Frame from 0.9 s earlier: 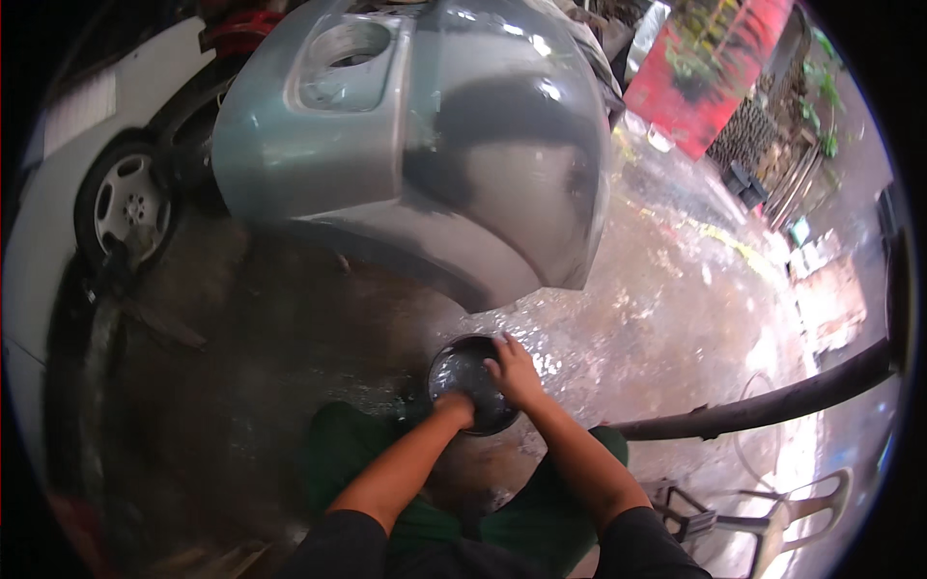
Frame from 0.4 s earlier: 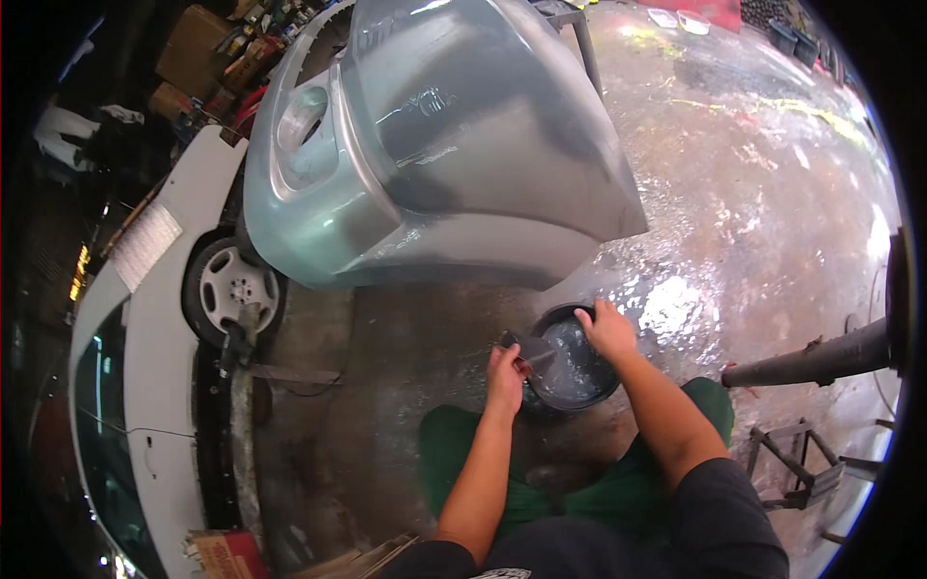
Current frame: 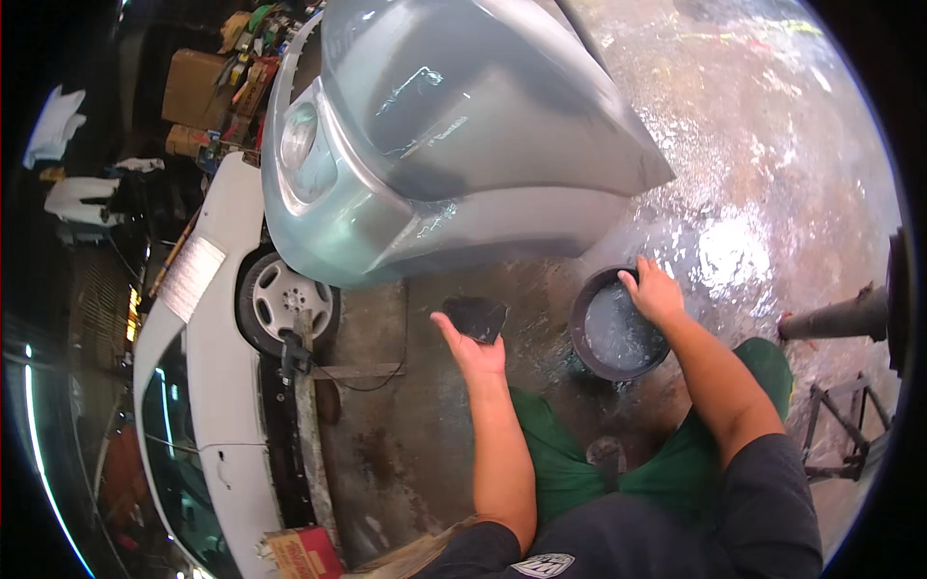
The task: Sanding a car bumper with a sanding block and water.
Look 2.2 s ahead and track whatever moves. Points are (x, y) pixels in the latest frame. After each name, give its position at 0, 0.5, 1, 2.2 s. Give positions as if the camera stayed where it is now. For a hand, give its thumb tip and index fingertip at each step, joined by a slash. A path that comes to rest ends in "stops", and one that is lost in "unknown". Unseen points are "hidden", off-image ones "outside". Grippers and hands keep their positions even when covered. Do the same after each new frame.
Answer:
black sanding block: (475, 318) (384, 262) (352, 189) (384, 217)
left hand: (444, 313)/(461, 299) (384, 245)/(384, 238) (370, 180)/(350, 194) (392, 197)/(369, 212)

